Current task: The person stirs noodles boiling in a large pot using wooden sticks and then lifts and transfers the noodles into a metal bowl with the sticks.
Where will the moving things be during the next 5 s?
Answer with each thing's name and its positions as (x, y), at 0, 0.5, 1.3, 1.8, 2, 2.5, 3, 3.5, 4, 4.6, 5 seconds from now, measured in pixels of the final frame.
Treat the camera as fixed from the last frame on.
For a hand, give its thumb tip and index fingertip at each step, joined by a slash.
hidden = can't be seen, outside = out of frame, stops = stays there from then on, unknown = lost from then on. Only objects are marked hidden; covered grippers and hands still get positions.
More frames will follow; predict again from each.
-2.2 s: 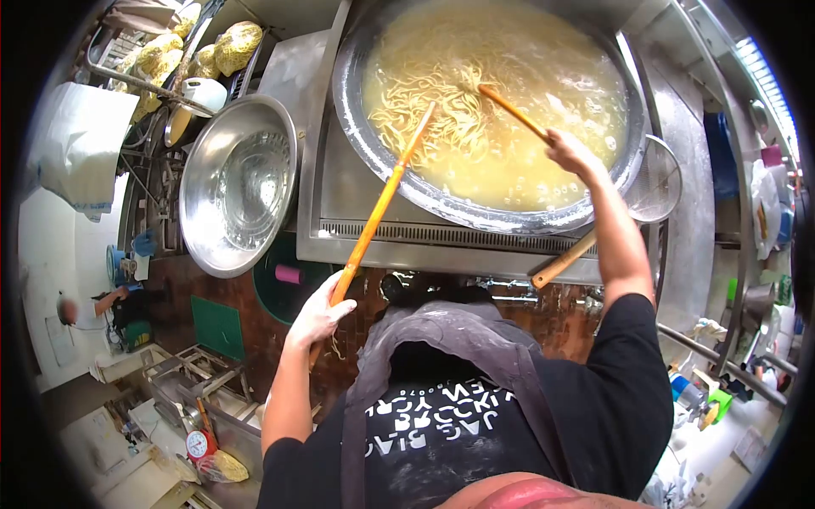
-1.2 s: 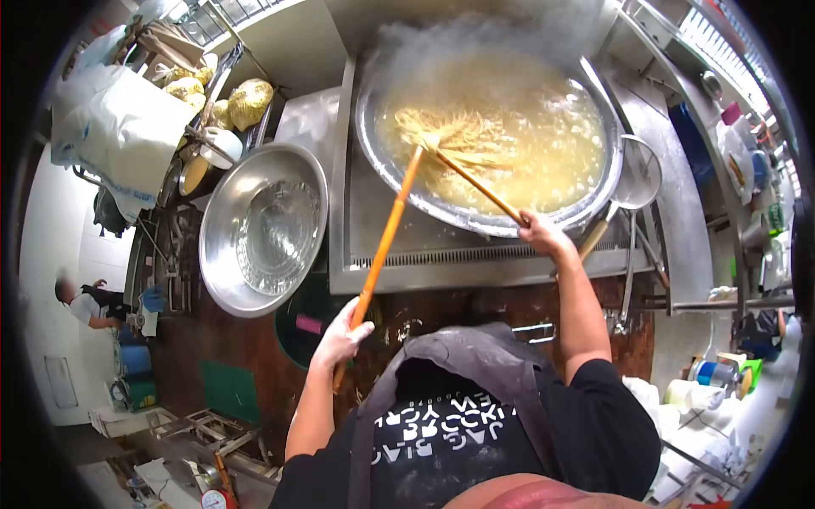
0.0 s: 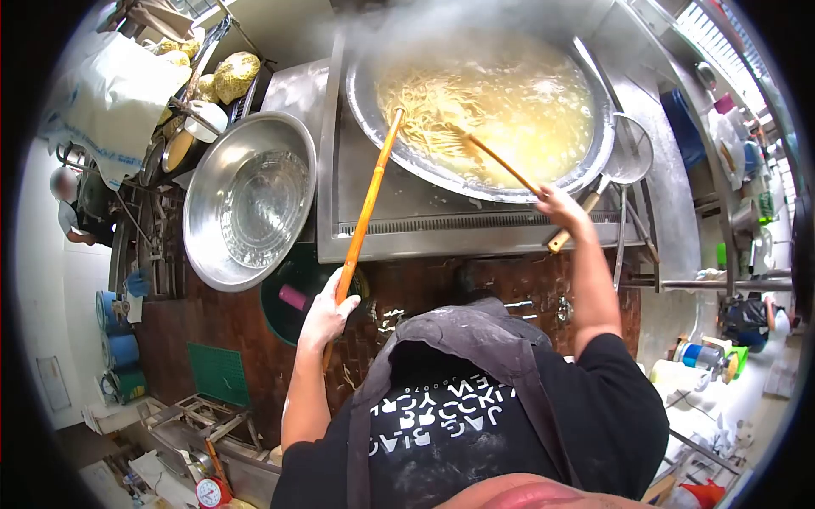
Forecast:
long wooden stick: (362, 229) (418, 214) (395, 194) (475, 155) (468, 164) (446, 192) (344, 262) (352, 292) (474, 227) (413, 269) (405, 271)
long wooden stick: (522, 181) (593, 200) (635, 210) (578, 138) (552, 101) (629, 176) (598, 212) (520, 211) (609, 241) (547, 241) (537, 237)
yellow noodles: (436, 112) (445, 111) (454, 115) (451, 120) (452, 113) (487, 103) (461, 127) (462, 127) (467, 128) (460, 120) (460, 120)
left hand: (356, 299)/(344, 270) (402, 256)/(402, 223) (361, 239)/(365, 213) (491, 145)/(489, 148) (507, 123)/(501, 124) (411, 263)/(408, 237) (330, 345)/(326, 312) (347, 357)/(341, 324) (479, 242)/(477, 224) (396, 344)/(383, 342) (382, 350)/(374, 349)
right hand: (538, 205)/(537, 193) (633, 257)/(631, 242) (666, 257)/(674, 249) (578, 135)/(576, 137) (556, 101)/(556, 107) (666, 212)/(664, 205) (626, 255)/(626, 247) (544, 242)/(544, 233) (630, 301)/(636, 290) (567, 324)/(571, 320) (539, 337)/(538, 335)

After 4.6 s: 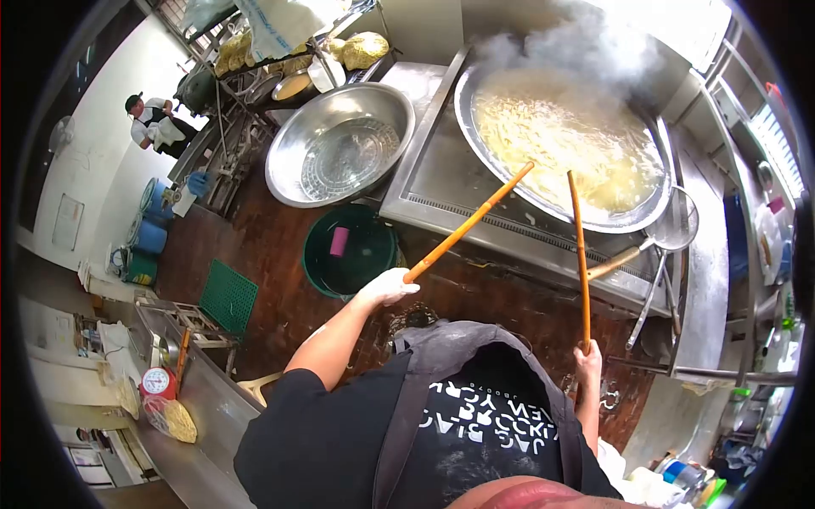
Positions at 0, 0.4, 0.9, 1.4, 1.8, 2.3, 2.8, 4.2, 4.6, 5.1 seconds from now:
long wooden stick: (461, 230) (453, 228) (454, 218) (453, 212) (463, 208) (469, 204) (470, 202) (447, 165) (500, 163) (496, 149)
long wooden stick: (582, 261) (574, 255) (576, 242) (571, 269) (577, 252) (578, 249) (575, 252) (640, 164) (637, 132) (572, 151)
yellow noodles: (541, 137) (541, 137) (541, 137) (541, 137) (541, 137) (541, 137) (541, 137) (522, 122) (525, 130) (510, 109)
left hand: (418, 290)/(408, 287) (404, 291)/(396, 290) (406, 283)/(397, 282) (399, 291)/(390, 294) (408, 263)/(398, 278) (414, 257)/(406, 274) (417, 258)/(406, 274) (427, 209)/(419, 206) (508, 174)/(499, 176) (508, 161)/(498, 161)
right hand: (578, 348)/(582, 345) (547, 352)/(546, 352) (543, 352)/(542, 346) (537, 358)/(539, 356) (562, 334)/(551, 349) (560, 328)/(547, 346) (555, 335)/(543, 352) (671, 184)/(671, 179) (648, 135)/(646, 136) (575, 159)/(577, 158)

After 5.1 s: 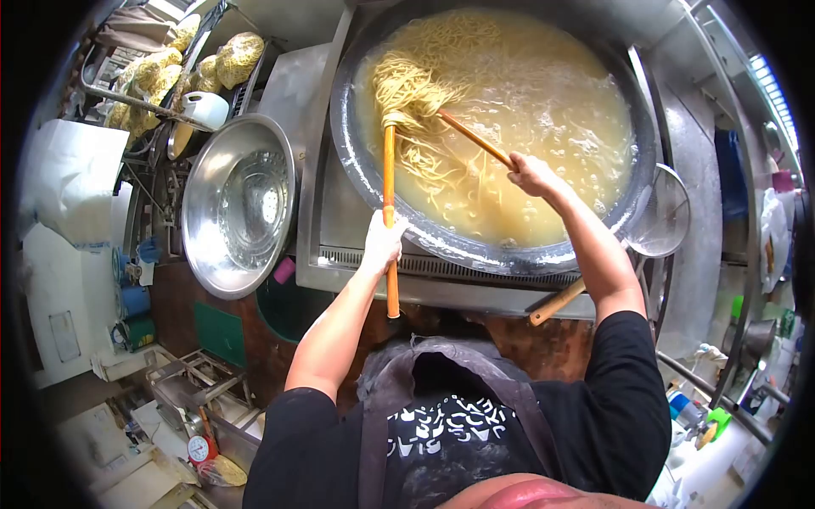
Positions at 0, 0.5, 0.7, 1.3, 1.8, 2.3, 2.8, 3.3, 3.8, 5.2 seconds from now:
long wooden stick: (388, 204) (356, 224) (350, 221) (291, 220) (228, 269) (216, 308) (326, 281) (360, 225) (249, 282) (363, 251)
long wooden stick: (507, 160) (470, 176) (462, 175) (372, 234) (296, 261) (440, 244) (595, 142) (485, 179) (337, 242) (576, 174)
yellow noodles: (414, 99) (385, 112) (373, 117) (324, 142) (272, 190) (260, 210) (331, 159) (341, 148) (276, 193) (346, 161)
left hand: (407, 218)/(395, 221) (378, 241)/(365, 246) (367, 226)/(357, 234) (312, 236)/(304, 239) (241, 274)/(237, 275) (205, 355)/(202, 347) (324, 321)/(314, 318) (373, 232)/(364, 233) (264, 296)/(259, 296) (380, 255)/(370, 259)
right hand: (511, 173)/(515, 168) (467, 189)/(474, 181) (459, 189)/(466, 183) (363, 247)/(372, 242) (285, 264)/(292, 258) (491, 283)/(489, 263) (622, 152)/(620, 153) (487, 189)/(489, 183) (329, 255)/(339, 238) (577, 181)/(573, 178)

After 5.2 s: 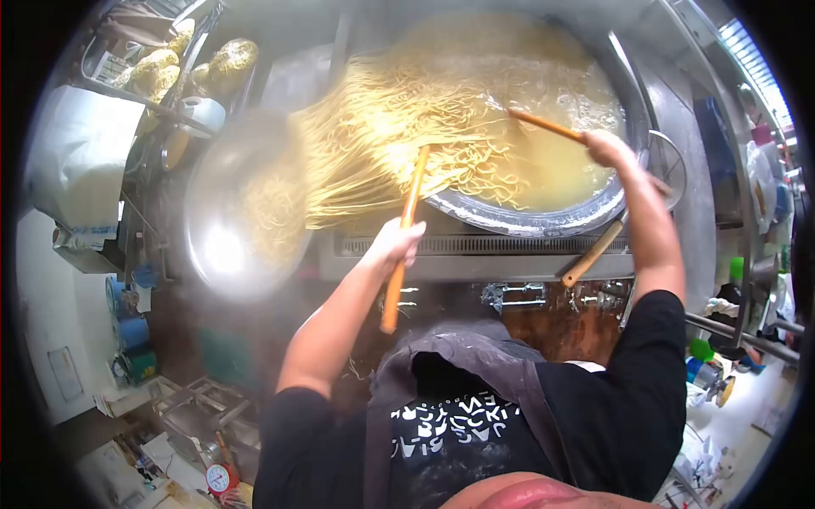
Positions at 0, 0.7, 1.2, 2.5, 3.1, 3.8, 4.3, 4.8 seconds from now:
long wooden stick: (407, 223) (275, 260) (259, 312) (423, 234) (262, 277) (245, 302) (196, 295) (398, 253)
long wooden stick: (588, 140) (361, 191) hidden (518, 186) (368, 213) (360, 240) (546, 169) (604, 121)
yellow noodles: (376, 140) (293, 172) (282, 199) (373, 156) (266, 209) (276, 206) (320, 177) (348, 153)
left hand: (426, 225)/(415, 231) (291, 265)/(285, 269) (270, 333)/(260, 322) (441, 239)/(430, 243) (276, 275)/(272, 281) (257, 319)/(248, 316) (209, 401)/(198, 379) (414, 262)/(402, 271)
right hand: (590, 146)/(586, 144) (363, 213)/(368, 204) (424, 262)/(422, 247) (518, 194)/(520, 186) (352, 219)/(360, 202) (370, 250)/(374, 243) (605, 186)/(603, 180) (613, 126)/(606, 126)

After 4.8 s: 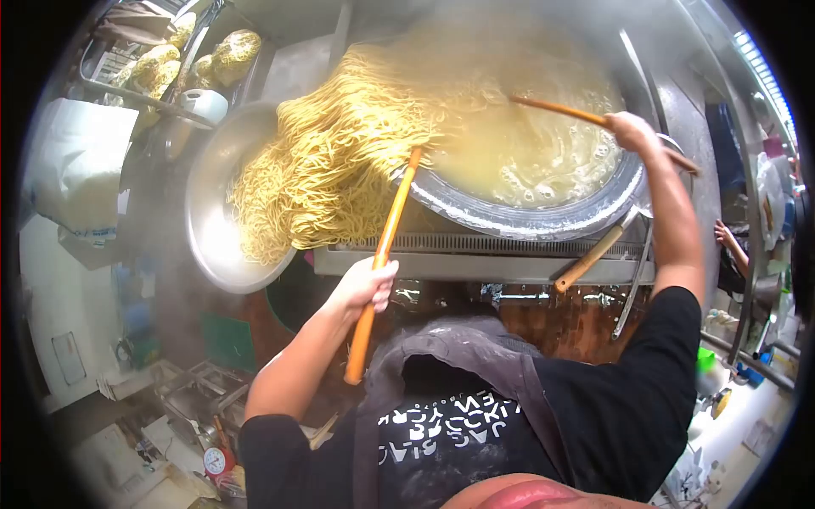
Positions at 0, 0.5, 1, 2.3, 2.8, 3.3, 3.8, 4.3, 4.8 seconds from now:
long wooden stick: (383, 255) (382, 215) (253, 265) (362, 223) (412, 158) (382, 190) (242, 293) (219, 338) (353, 322)
long wooden stick: (607, 123) (490, 185) (334, 244) (601, 72) (545, 97) (489, 163) (315, 260) (397, 245) (627, 185)
yellow noodles: (337, 153) (332, 159) (255, 225) (337, 134) (359, 124) (326, 146) (257, 233) (265, 242) (324, 184)
left hand: (399, 265)/(388, 273) (401, 218)/(389, 219) (268, 266)/(264, 269) (374, 252)/(364, 258) (430, 163)/(422, 168) (396, 208)/(383, 207) (261, 298)/(257, 301) (226, 382)/(220, 374) (339, 385)/(331, 381)
right hand: (617, 129)/(610, 128) (494, 202)/(497, 190) (332, 258)/(338, 243) (617, 75)/(615, 78) (557, 104)/(552, 102) (498, 180)/(499, 171) (318, 274)/(321, 260) (424, 254)/(430, 248) (647, 196)/(641, 192)

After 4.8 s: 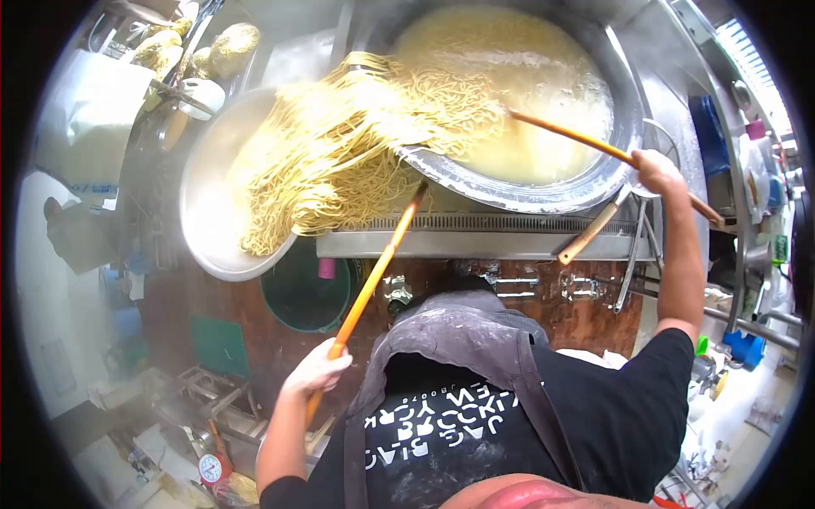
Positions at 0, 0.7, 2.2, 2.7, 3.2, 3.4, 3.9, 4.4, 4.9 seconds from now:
long wooden stick: (367, 293) (342, 194) (360, 263) (372, 205) (246, 249) (248, 275) (264, 297) (370, 210) (283, 213)
long wooden stick: (621, 155) (447, 170) (572, 141) (467, 167) (313, 225) (304, 233) (587, 161) (491, 179) (355, 203)
yellow noodles: (344, 146) (304, 150) (320, 144) (318, 143) (255, 197) (261, 193) (280, 182) (317, 149) (262, 180)
left hand: (354, 361)/(344, 358) (363, 210)/(351, 215) (368, 299)/(358, 296) (389, 211)/(378, 212) (262, 245)/(258, 248) (263, 275)/(257, 282) (261, 383)/(255, 369) (387, 219)/(377, 219) (303, 220)/(293, 220)
right hand: (641, 164)/(634, 161) (445, 184)/(451, 171) (589, 150)/(584, 145) (475, 189)/(480, 178) (313, 234)/(317, 224) (313, 241)/(322, 237) (625, 196)/(619, 185) (497, 197)/(500, 187) (353, 217)/(361, 203)

